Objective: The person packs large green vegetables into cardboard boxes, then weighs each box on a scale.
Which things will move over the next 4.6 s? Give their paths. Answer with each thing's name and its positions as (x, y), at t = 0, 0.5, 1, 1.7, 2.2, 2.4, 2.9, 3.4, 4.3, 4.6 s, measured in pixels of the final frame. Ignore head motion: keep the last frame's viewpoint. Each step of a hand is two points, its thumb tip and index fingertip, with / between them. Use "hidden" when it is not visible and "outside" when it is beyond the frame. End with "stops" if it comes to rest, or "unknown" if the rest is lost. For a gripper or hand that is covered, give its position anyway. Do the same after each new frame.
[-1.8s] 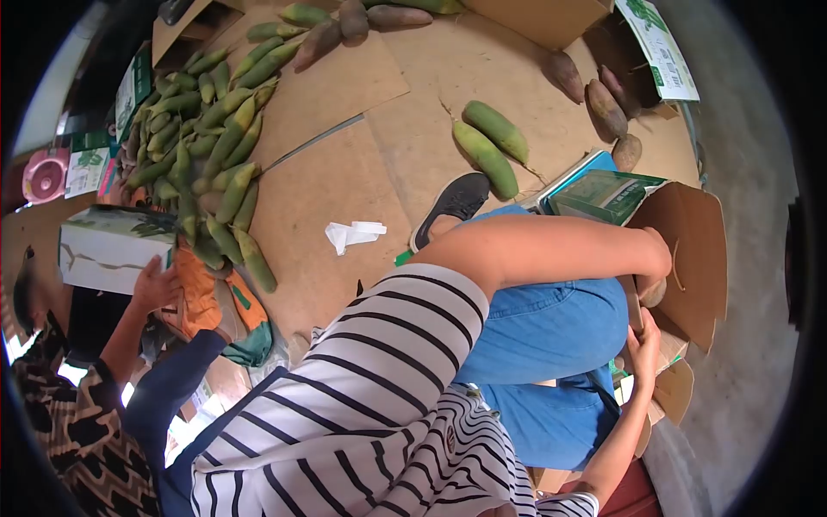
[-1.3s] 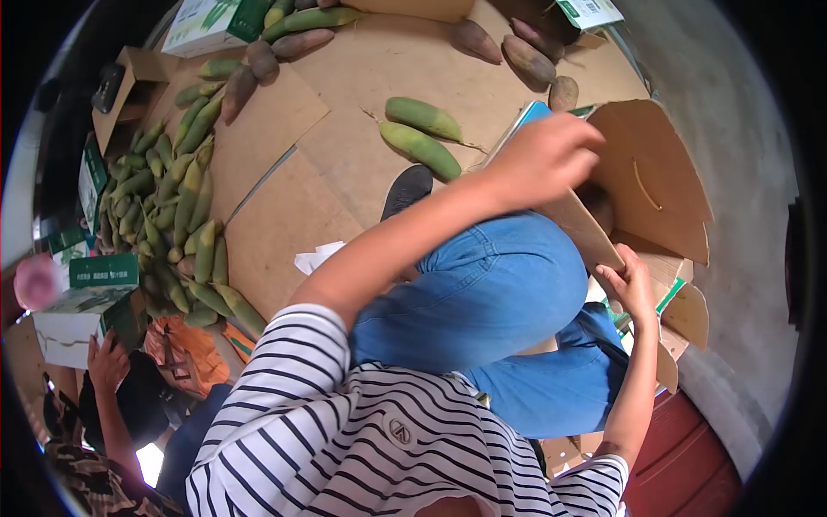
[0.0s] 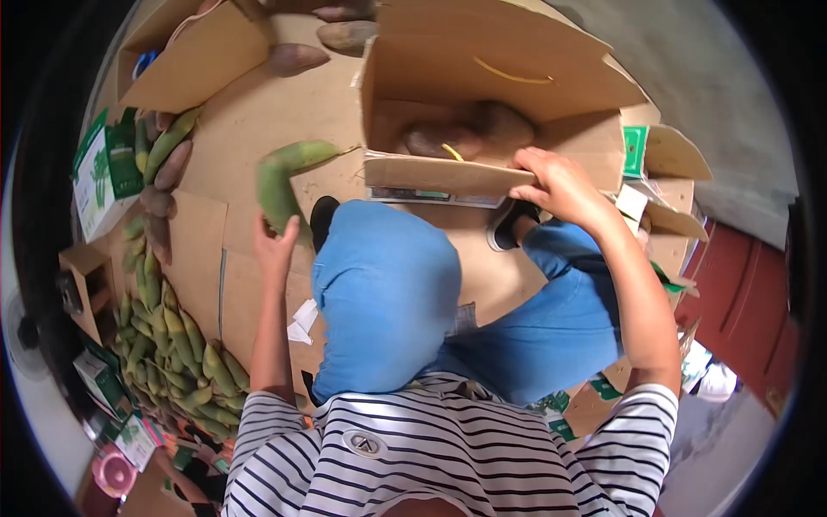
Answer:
long green radish: (277, 196) (343, 14) (458, 122) stops
green radish with long root: (305, 155) (305, 155) (305, 155) (305, 155) (299, 158) (304, 185) (302, 198) (192, 152) (420, 108) (415, 103)
open cardboard box with yellow handles: (491, 116) (517, 123) (511, 128) (491, 117) (480, 106) (483, 106) (490, 109) (498, 112) (491, 122) (506, 145)
left hand: (294, 218)/(273, 206) (452, 94)/(442, 34) (420, 82)/(418, 53) (321, 219)/(307, 208) (301, 174)/(297, 159) (309, 187)/(303, 171) (311, 217)/(292, 204) (257, 163)/(196, 138) (443, 114)/(441, 99) (442, 113)/(434, 98)
right hand: (517, 193)/(521, 170) (517, 197)/(515, 168) (519, 202)/(519, 177) (520, 200)/(528, 177) (518, 197)/(524, 174) (518, 198)/(523, 174) (519, 197)/(524, 174) (522, 197)/(526, 175) (523, 198)/(525, 170) (524, 186)/(536, 154)

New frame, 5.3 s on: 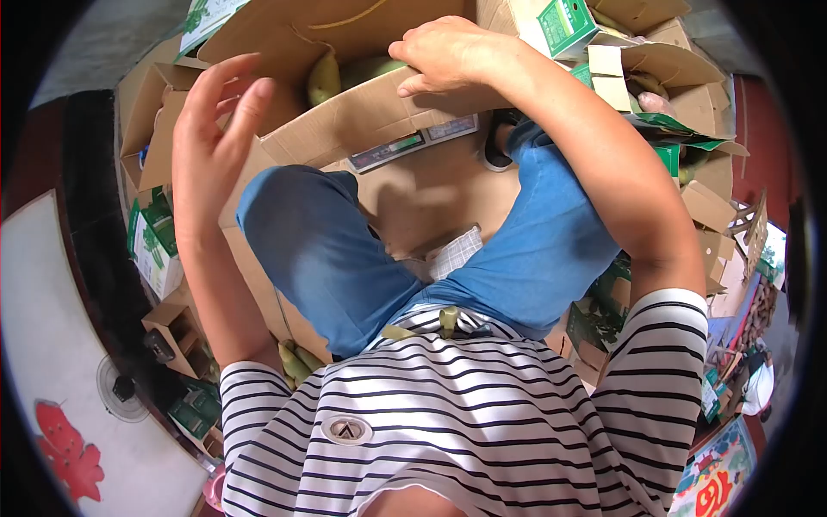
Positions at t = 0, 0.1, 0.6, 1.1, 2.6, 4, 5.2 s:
pointed purple root vegetable: hidden hidden hidden hidden (247, 92) (293, 66) (324, 86)
plump grey-purple root vegetable: (270, 60) (270, 60) (270, 60) (270, 60) (270, 60) (270, 60) (301, 92)
left hand: (270, 80)/(258, 59) (306, 78)/(290, 48) (333, 89)/(316, 57) (275, 86)/(262, 63) (253, 108)/(242, 89) (204, 100)/(182, 71) (293, 106)/(280, 79)
right hand: (412, 89)/(413, 59) (421, 91)/(417, 63) (437, 91)/(424, 75) (425, 94)/(410, 70) (407, 94)/(387, 71) (404, 94)/(389, 73) (405, 91)/(382, 70)

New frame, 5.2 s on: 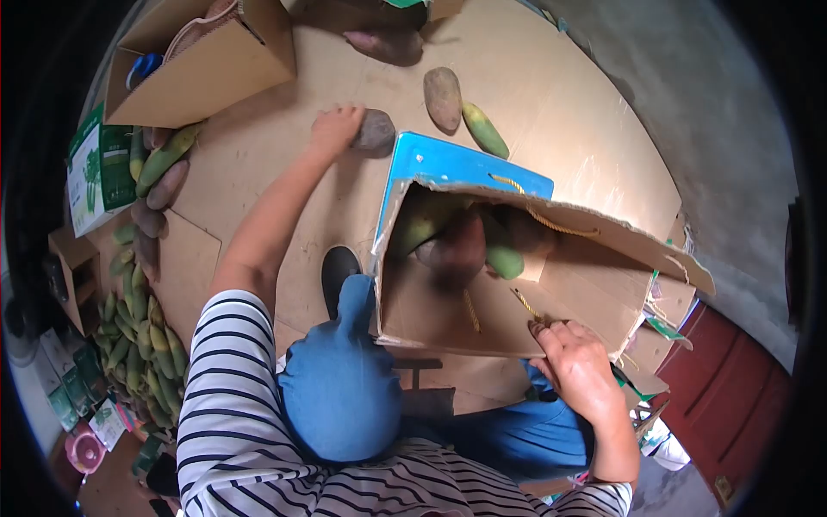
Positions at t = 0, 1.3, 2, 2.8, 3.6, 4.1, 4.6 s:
plump grey-purple root vegetable: (364, 131) (557, 275) (561, 282) stops
oval brown root vegetable: (442, 100) (442, 100) (442, 100) (413, 74) (385, 104) (232, 190) (527, 225)
open cardboard box with yellow handles: (510, 271) (533, 270) (521, 268) (511, 265) (509, 271) (511, 264) (542, 280)
left hand: (348, 146)/(359, 105) (562, 350)/(587, 284) (385, 134)/(395, 111) (427, 101)/(432, 75) (389, 124)/(365, 111) (289, 266)/(250, 215) (497, 448)/(526, 410)
right hand: (539, 364)/(539, 328) (537, 368)/(549, 350) (539, 367)/(543, 339) (547, 355)/(543, 321) (550, 358)/(543, 323) (550, 364)/(551, 334) (545, 364)/(554, 350)

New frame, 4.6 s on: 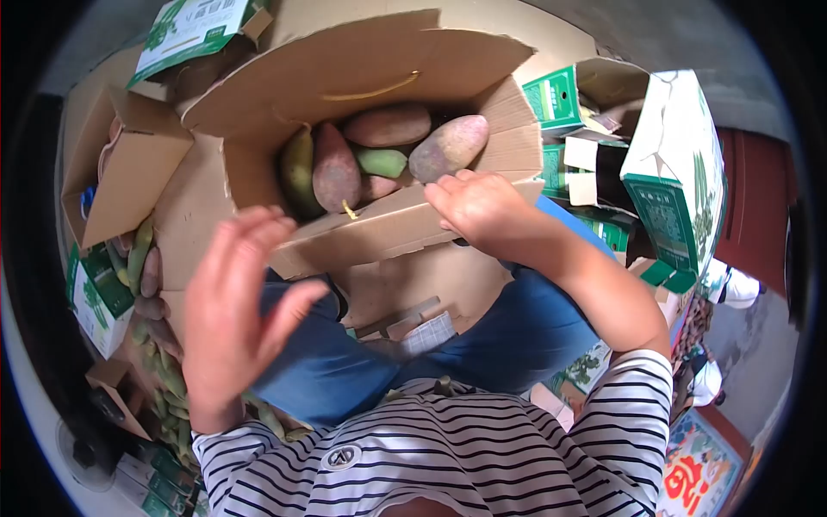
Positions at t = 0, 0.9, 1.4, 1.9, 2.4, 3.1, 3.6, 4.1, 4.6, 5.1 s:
open cardboard box with yellow handles: (375, 149) (438, 161) (409, 154) (388, 145) (376, 154) (383, 148) (396, 156) (400, 149) (384, 144) (377, 147)
white and green printed carton: (672, 174) (672, 174) (672, 153) outside outside outside outside outside outside hidden
white and green printed carton: hidden hidden hidden hidden (734, 299) (734, 299) (678, 168) (682, 148) outside outside
left hand: (320, 290)/(283, 226) (405, 258)/(419, 198) (414, 245)/(411, 213) (423, 231)/(419, 206) (424, 223)/(422, 203) (445, 215)/(444, 190) (446, 231)/(444, 198) (446, 229)/(443, 197) (447, 223)/(444, 193) (442, 207)/(445, 187)
right hand: (447, 221)/(443, 203) (717, 197)/(727, 174) (729, 242)/(719, 239) unknown

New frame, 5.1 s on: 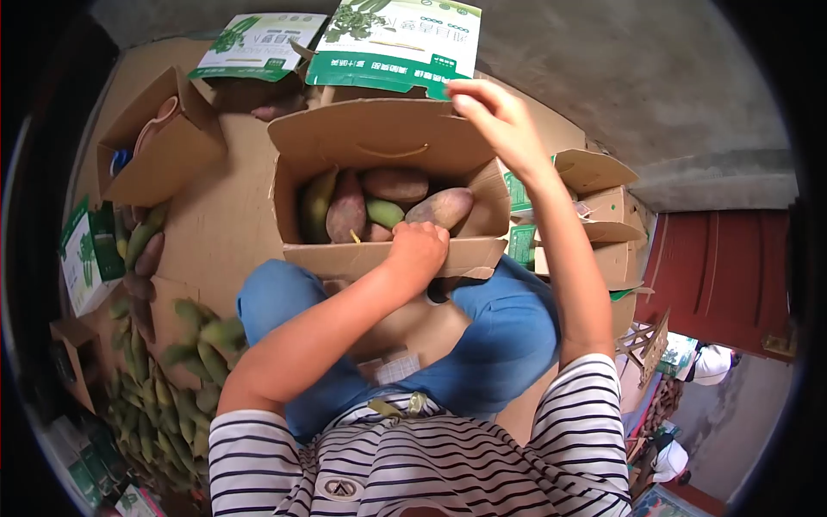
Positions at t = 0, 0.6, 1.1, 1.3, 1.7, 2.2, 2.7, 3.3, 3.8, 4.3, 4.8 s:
open cardboard box with yellow handles: (388, 194) (381, 187) (389, 195) (391, 196) (397, 197) (406, 197) (408, 196) (402, 193) (398, 190) (391, 192) (388, 196)
white and green printed carton: hidden hidden (661, 248) (661, 248) (643, 190) (642, 192) (645, 191) (634, 166) (557, 104) stops
left hand: (427, 249)/(431, 234) (437, 259)/(442, 239) (444, 258)/(448, 227) (421, 262)/(429, 228) (414, 269)/(424, 227) (412, 272)/(424, 227) (413, 271)/(426, 228) (416, 269)/(425, 230) (417, 269)/(426, 229) (417, 256)/(425, 228) (412, 252)/(417, 240)
right hand: (458, 99)/(448, 87) (430, 240)/(427, 218) (420, 240)/(419, 223) (469, 207)/(470, 186) (661, 200)/(682, 212) (681, 270)/(681, 286) (680, 268)/(659, 270) (680, 232)/(662, 224) (605, 158)/(602, 156) (476, 279)/(473, 246) (481, 256)/(484, 234)

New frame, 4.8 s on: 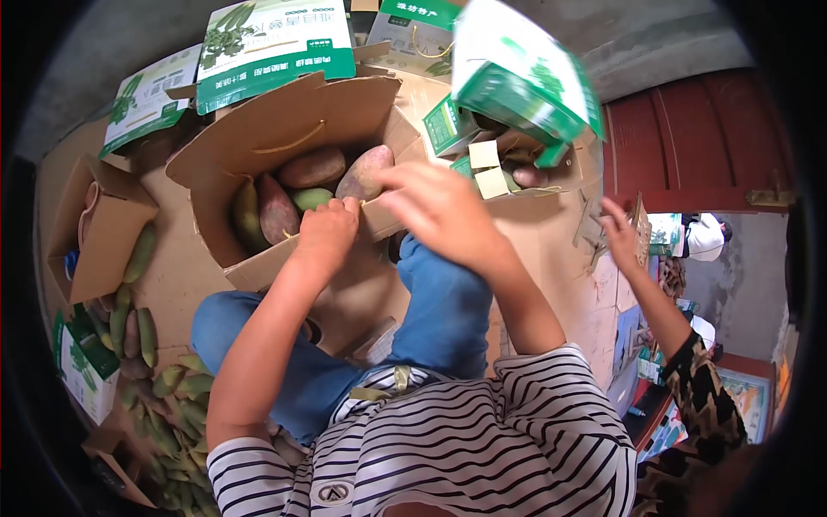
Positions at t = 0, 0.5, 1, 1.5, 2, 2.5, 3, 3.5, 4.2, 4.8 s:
open cardboard box with yellow handles: (300, 184) (309, 182) (303, 179) (302, 180) (301, 185) (300, 181) (303, 181) (301, 183) (314, 174) (327, 170)
white and green printed carton: (519, 75) (509, 60) (492, 33) outside (266, 37) stops
open green carton of radishes: (455, 125) (455, 125) (455, 125) (455, 125) (455, 125) (455, 125) (455, 125) (455, 125) (496, 111) (499, 147)
left hand: (344, 226)/(343, 213) (348, 236)/(342, 212) (352, 238)/(343, 206) (341, 227)/(341, 202) (336, 229)/(337, 202) (347, 209)/(349, 191) (344, 213)/(347, 198) (341, 230)/(337, 214) (344, 237)/(339, 215) (347, 235)/(344, 209)
right hand: (389, 201)/(384, 178) (576, 94)/(571, 105) (561, 31)/(554, 21) outside (243, 98)/(240, 87) (296, 256)/(285, 235) (293, 248)/(282, 230) (373, 184)/(368, 167) (461, 130)/(474, 125) (502, 203)/(507, 206)

